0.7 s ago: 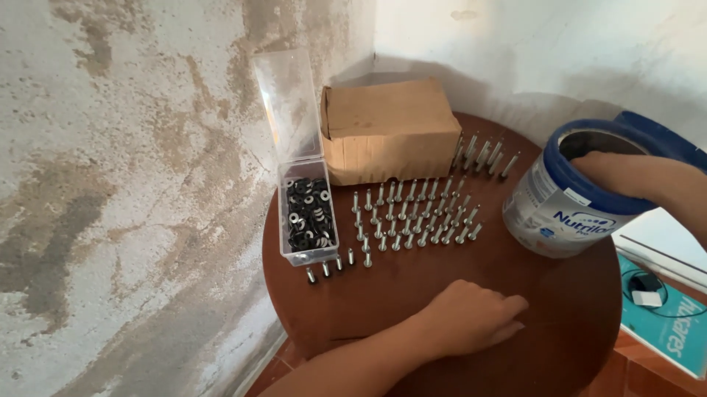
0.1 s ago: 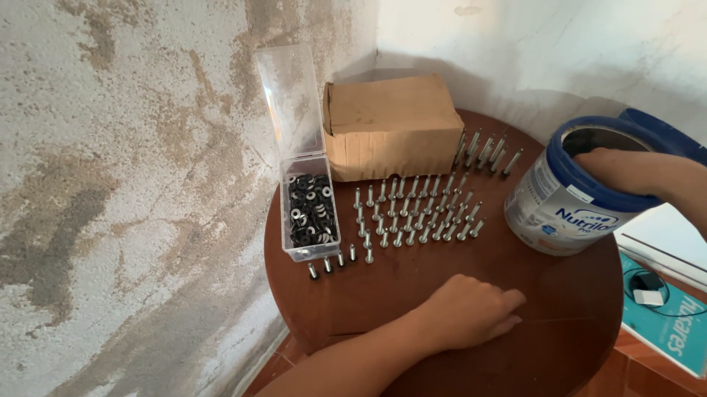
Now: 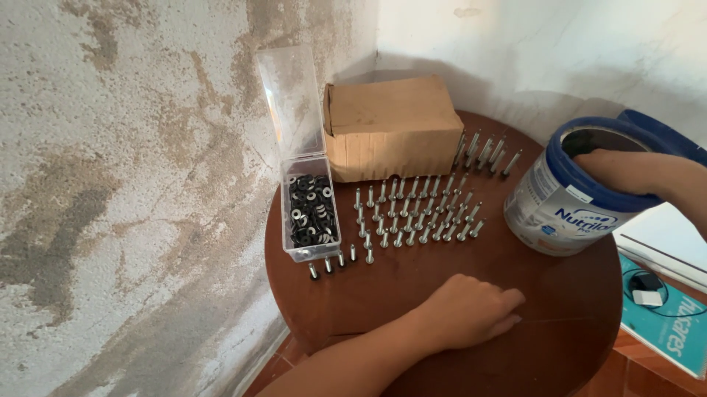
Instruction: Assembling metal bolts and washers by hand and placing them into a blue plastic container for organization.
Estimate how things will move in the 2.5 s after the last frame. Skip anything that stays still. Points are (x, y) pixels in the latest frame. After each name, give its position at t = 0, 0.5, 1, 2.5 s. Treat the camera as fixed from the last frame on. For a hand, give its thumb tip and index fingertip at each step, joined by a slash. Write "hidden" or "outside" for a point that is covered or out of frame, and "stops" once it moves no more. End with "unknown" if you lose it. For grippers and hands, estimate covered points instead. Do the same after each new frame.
long metal bolt: hidden hidden (563, 160) (442, 234)
left hand: (515, 318)/(504, 304) (519, 320)/(507, 308) (518, 280)/(518, 260) (534, 336)/(513, 329)
right hand: (584, 193)/(568, 191) (599, 184)/(586, 179) (582, 182)/(572, 165) (452, 241)/(443, 237)

